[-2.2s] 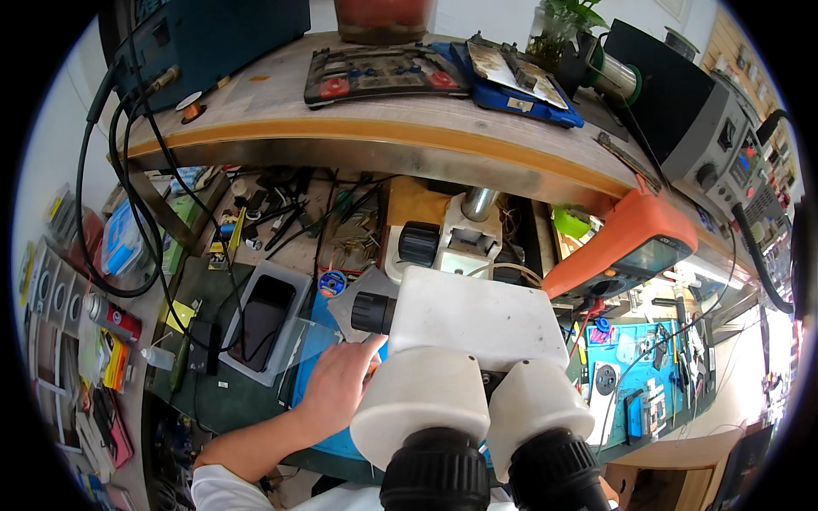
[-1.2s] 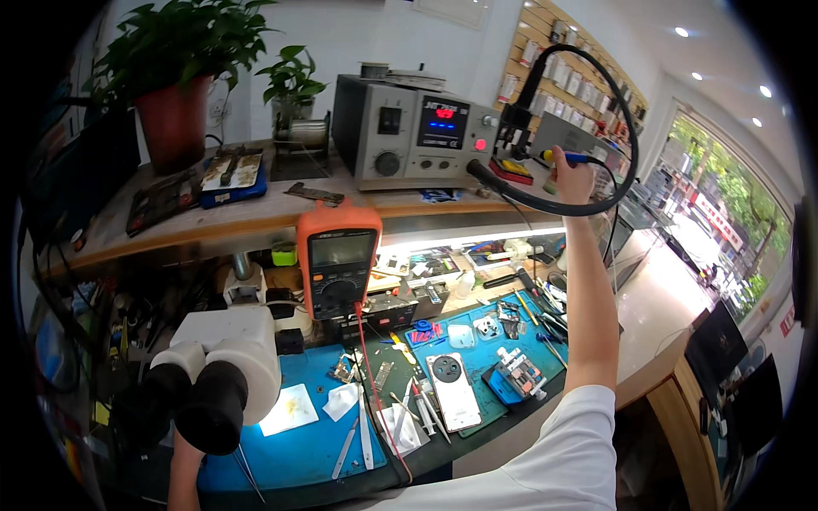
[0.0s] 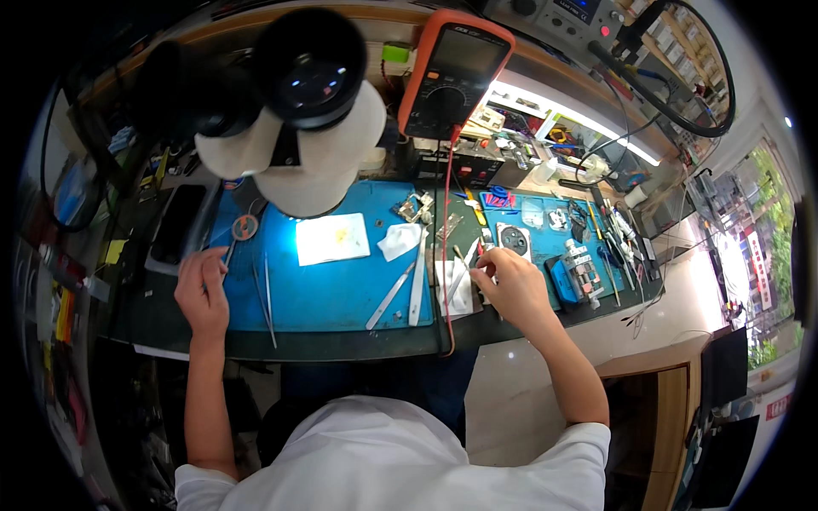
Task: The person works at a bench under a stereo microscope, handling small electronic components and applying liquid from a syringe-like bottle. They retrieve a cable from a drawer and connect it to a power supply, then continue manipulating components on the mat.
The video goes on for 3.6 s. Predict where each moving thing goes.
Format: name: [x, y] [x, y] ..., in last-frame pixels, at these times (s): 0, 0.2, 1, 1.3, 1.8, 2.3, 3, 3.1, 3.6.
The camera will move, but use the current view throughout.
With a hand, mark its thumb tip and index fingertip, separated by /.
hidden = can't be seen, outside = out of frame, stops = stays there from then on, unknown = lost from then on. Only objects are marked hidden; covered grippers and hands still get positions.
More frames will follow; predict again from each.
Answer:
small clear squeeze bottle: [96, 286] [96, 286] [94, 289] [88, 288] [181, 267] [210, 281] [222, 293] [230, 293] [278, 303]
wooden cotton swab: [461, 259] [475, 252] [485, 279] [480, 285] [479, 282] [478, 278] [435, 289] [409, 296] [348, 311]
left hand: [213, 257]/[222, 254] [224, 258]/[230, 250] [105, 279]/[82, 281] [98, 278]/[81, 274] [187, 270]/[166, 241] [221, 289]/[205, 249] [225, 312]/[232, 265] [241, 317]/[246, 270] [275, 325]/[282, 282]
right hand: [479, 270]/[490, 268] [480, 268]/[487, 268] [490, 292]/[488, 287] [486, 295]/[485, 290] [485, 295]/[485, 288] [484, 292]/[485, 284] [446, 304]/[443, 295] [424, 311]/[420, 302] [367, 316]/[364, 321]

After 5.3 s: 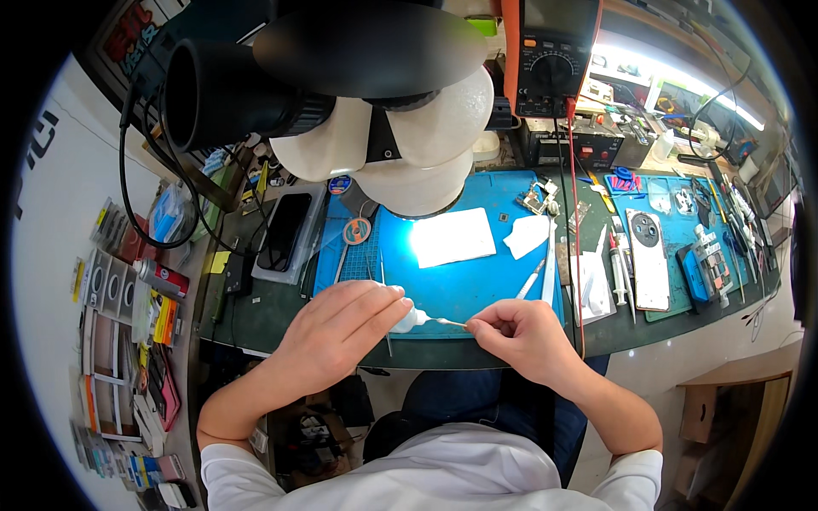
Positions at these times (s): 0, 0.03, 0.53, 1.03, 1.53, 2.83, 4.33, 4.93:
small clear squeeze bottle: [404, 318] [404, 318] [404, 318] [408, 316] [290, 311] [194, 299] stops
wooden cotton swab: [454, 323] [454, 323] [453, 324] [455, 323] [491, 301] hidden [486, 244] [482, 246]
left hand: [376, 331]/[404, 300] [375, 331]/[404, 300] [376, 333]/[405, 300] [376, 330]/[406, 300] [309, 324]/[283, 284] [443, 275]/[423, 224] [418, 279]/[417, 272] [418, 279]/[418, 272]
right hand: [475, 326]/[473, 331] [475, 326]/[473, 331] [475, 328]/[474, 332] [476, 328]/[475, 332] [509, 305]/[504, 311] [505, 218]/[512, 216] [490, 244]/[486, 238] [491, 248]/[481, 239]

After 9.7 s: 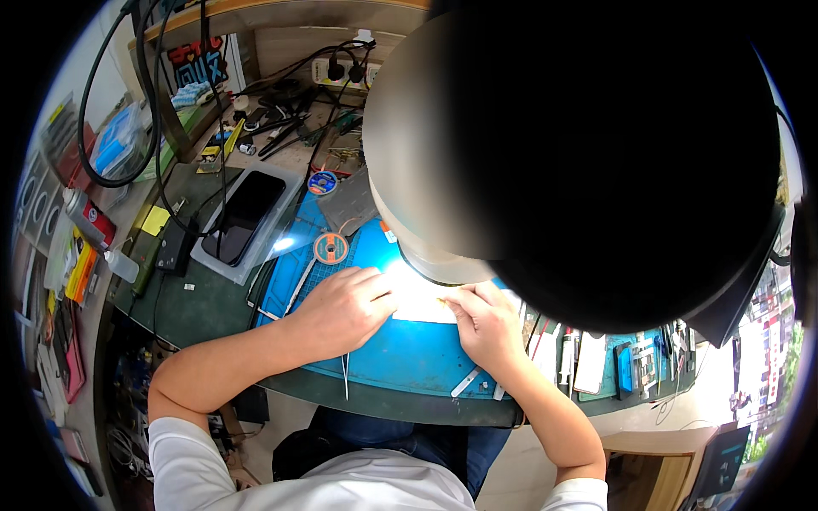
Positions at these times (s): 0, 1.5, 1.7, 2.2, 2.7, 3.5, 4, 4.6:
small clear squeeze bottle: [123, 266] [123, 266] [123, 266] [123, 266] [123, 266] [123, 266] [120, 263] [218, 316]
wooden cotton swab: [442, 300] [508, 301] [511, 301] [492, 284] [464, 283] hidden hidden [438, 337]
left hand: [383, 314]/[397, 302] [398, 268]/[387, 265] [400, 281]/[385, 278] [392, 272]/[387, 269] [409, 295]/[403, 284] [342, 261]/[348, 249] [130, 261]/[103, 245] [235, 336]/[215, 279]
right hand: [456, 304]/[449, 299] [522, 316]/[520, 310] [522, 318]/[521, 314] [507, 301]/[506, 297] [476, 293]/[475, 285] [473, 302]/[466, 293] [459, 319]/[449, 312] [442, 357]/[431, 353]

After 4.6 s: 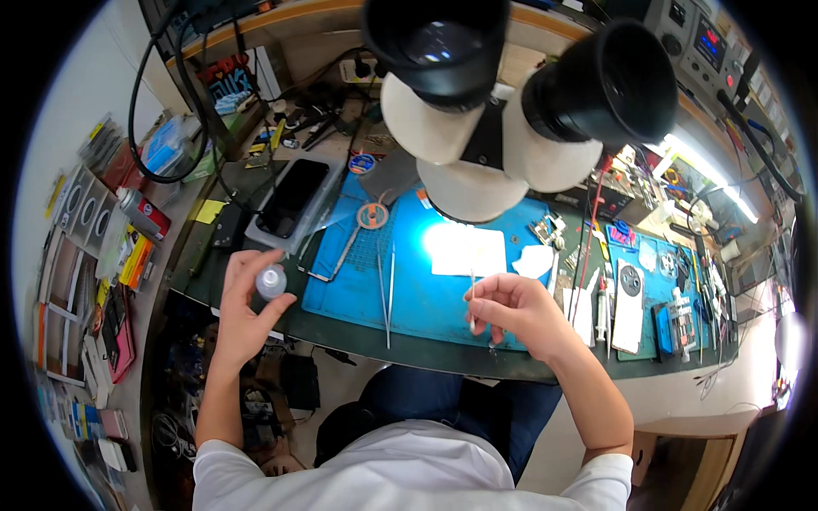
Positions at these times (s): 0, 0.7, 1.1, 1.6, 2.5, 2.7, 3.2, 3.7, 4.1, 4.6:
small clear squeeze bottle: [270, 282] [365, 329] [444, 401] [576, 438] [621, 448] [635, 449] [656, 434] stops
wooden cotton swab: [472, 287] [612, 330] hidden hidden hidden hidden hidden hidden hidden hidden
left hand: [286, 300]/[268, 249] [393, 336]/[380, 286] [473, 396]/[465, 386] [579, 437]/[588, 435] [619, 448]/[625, 446] [633, 450]/[638, 445] [651, 436]/[654, 432] stops
right hand: [475, 306]/[466, 305] [614, 342]/[621, 334] [669, 446]/[682, 435] [672, 496]/[664, 495] [693, 507]/[690, 505] outside outside [698, 494]/[701, 490] [685, 495]/[687, 495] [689, 499]/[694, 496]

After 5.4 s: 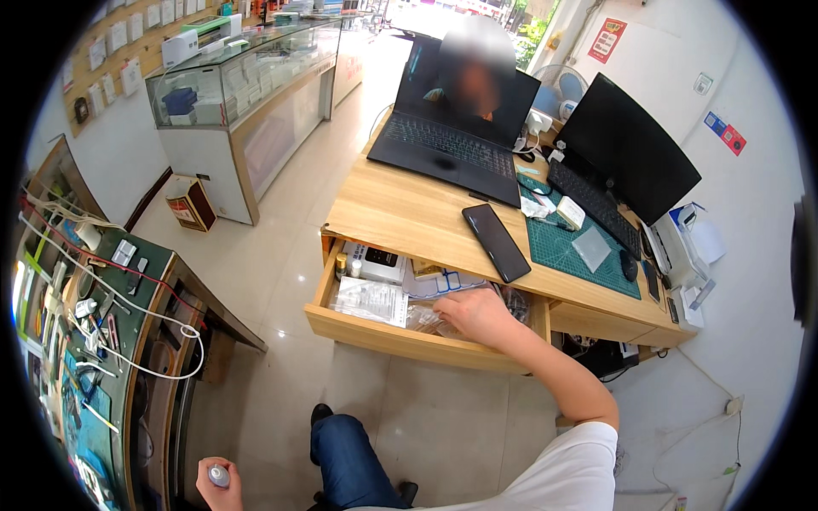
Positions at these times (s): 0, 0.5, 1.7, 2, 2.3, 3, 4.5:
small clear squeeze bottle: [219, 477] [216, 485] [213, 496] [213, 502] [211, 509] outside hidden
wooden cotton swab: hidden hidden hidden hidden [449, 302] [317, 449] hidden
clear plastic bag of cotton swabs: [429, 319] [430, 318] [429, 311] [434, 308] [443, 310] hidden hidden
left hand: [229, 468]/[224, 468] [226, 476]/[219, 477] [222, 488]/[216, 489] [221, 495]/[215, 496] [219, 501]/[213, 503] outside unknown
right hand: [447, 317]/[446, 315] [455, 320]/[445, 313] [444, 319]/[445, 312] [447, 311]/[448, 306] [462, 302]/[463, 296] [335, 451]/[332, 450] unknown

